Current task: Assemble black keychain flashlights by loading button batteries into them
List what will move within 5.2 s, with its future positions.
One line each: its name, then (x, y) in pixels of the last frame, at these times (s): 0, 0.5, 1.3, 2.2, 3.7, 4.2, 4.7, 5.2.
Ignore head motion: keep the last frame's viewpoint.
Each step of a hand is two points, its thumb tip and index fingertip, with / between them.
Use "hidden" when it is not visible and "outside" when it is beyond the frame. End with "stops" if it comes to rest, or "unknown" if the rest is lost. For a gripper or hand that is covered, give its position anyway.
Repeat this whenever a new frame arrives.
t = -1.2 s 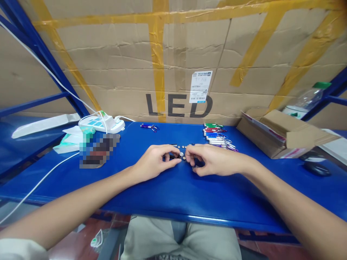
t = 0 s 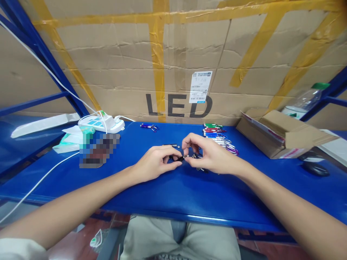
black flashlight body: (177, 158) (175, 156) (177, 154) (178, 155) (179, 151) stops
left hand: (181, 163)/(181, 159) (180, 160)/(182, 156) (180, 157)/(176, 149) (180, 158)/(179, 150) (179, 156)/(183, 145) (180, 157)/(182, 151) stops
right hand: (189, 159)/(184, 152) (188, 155)/(186, 149) (196, 145)/(193, 146) (202, 168)/(201, 170) (188, 143)/(192, 144) (187, 147)/(190, 149) (186, 149)/(189, 151) (184, 150)/(188, 151)

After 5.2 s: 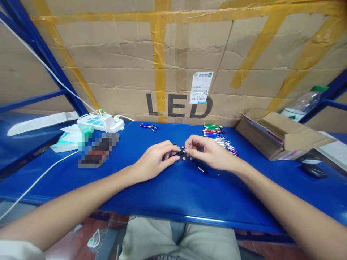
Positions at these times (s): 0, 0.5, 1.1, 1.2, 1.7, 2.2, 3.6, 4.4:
right hand: (184, 150)/(189, 152) (184, 152)/(186, 156) (184, 153)/(184, 156) (183, 154)/(184, 157) (183, 155)/(185, 158) (181, 157)/(188, 159) (178, 149)/(183, 151) (178, 151)/(184, 155)

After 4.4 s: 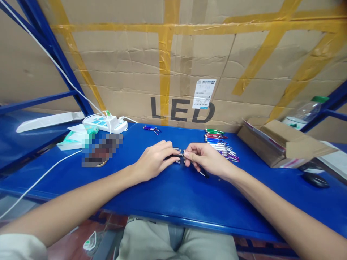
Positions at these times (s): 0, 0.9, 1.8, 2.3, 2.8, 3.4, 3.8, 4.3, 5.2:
left hand: (179, 158)/(180, 155) (179, 160)/(179, 158) (180, 160)/(180, 157) (180, 158)/(181, 153) (178, 153)/(179, 150) (178, 152)/(177, 148) (178, 151)/(176, 149) (179, 152)/(177, 151) (179, 154)/(177, 152)
right hand: (180, 153)/(186, 159) (180, 155)/(190, 165) (182, 153)/(188, 163) (186, 151)/(192, 161) (188, 146)/(189, 153) (189, 145)/(191, 152) (189, 145)/(190, 153) (189, 147)/(190, 153) (189, 149)/(192, 156)

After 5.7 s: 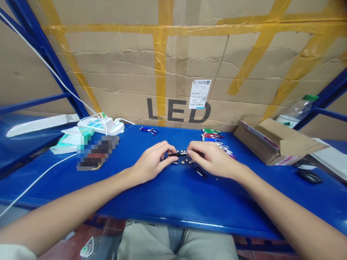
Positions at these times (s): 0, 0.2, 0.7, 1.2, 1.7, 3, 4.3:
black flashlight body: (176, 155) (176, 154) (177, 154) (178, 154) (177, 152) (175, 146) (173, 142)
black end cap with carabiner: (201, 173) (201, 173) (201, 173) (196, 173) (190, 168) (193, 140) (188, 142)
left hand: (177, 158)/(175, 155) (177, 157)/(175, 154) (176, 156)/(175, 153) (177, 156)/(176, 154) (176, 155)/(175, 152) (172, 147)/(172, 146) (170, 146)/(170, 146)
right hand: (188, 152)/(193, 160) (188, 152)/(193, 160) (196, 161)/(201, 164) (197, 178)/(199, 173) (190, 174)/(193, 172) (191, 140)/(185, 142) (189, 140)/(187, 148)

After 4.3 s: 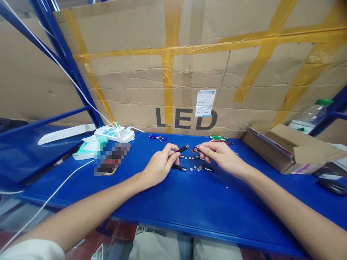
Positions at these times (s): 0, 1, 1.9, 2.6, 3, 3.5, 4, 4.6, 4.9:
black flashlight body: (182, 149) (181, 150) (179, 157) stops
black end cap with carabiner: (197, 149) (196, 150) (191, 153) stops
left hand: (179, 153)/(179, 153) (179, 154)/(182, 152) (182, 159)/(182, 156) (185, 161)/(183, 157) (187, 163)/(184, 159) (186, 162)/(185, 159) stops
right hand: (197, 148)/(195, 155) (195, 152)/(187, 147) (193, 156)/(193, 156) (192, 158)/(193, 158) stops

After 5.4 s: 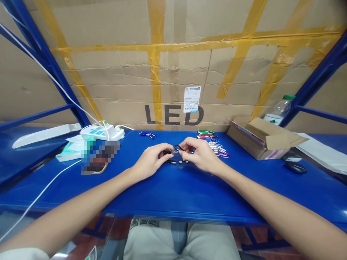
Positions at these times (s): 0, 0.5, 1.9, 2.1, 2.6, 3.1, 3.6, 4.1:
black flashlight body: (169, 152) (169, 153) (171, 157) (171, 157) (171, 158) (172, 159) (170, 157) (170, 154)
black end cap with carabiner: (178, 148) (179, 149) (186, 157) (186, 158) (185, 158) (186, 158) (184, 154) (181, 150)
left hand: (174, 154)/(174, 152) (174, 155)/(176, 153) (176, 161)/(176, 157) (176, 160)/(176, 157) (176, 161)/(176, 158) (176, 162)/(176, 160) (175, 160)/(175, 158) (174, 157)/(174, 156)
right hand: (180, 152)/(180, 153) (182, 154)/(181, 154) (184, 152)/(190, 157) (185, 154)/(190, 157) (183, 157)/(188, 161) (183, 161)/(191, 164) (182, 153)/(190, 158) (181, 149)/(187, 154)

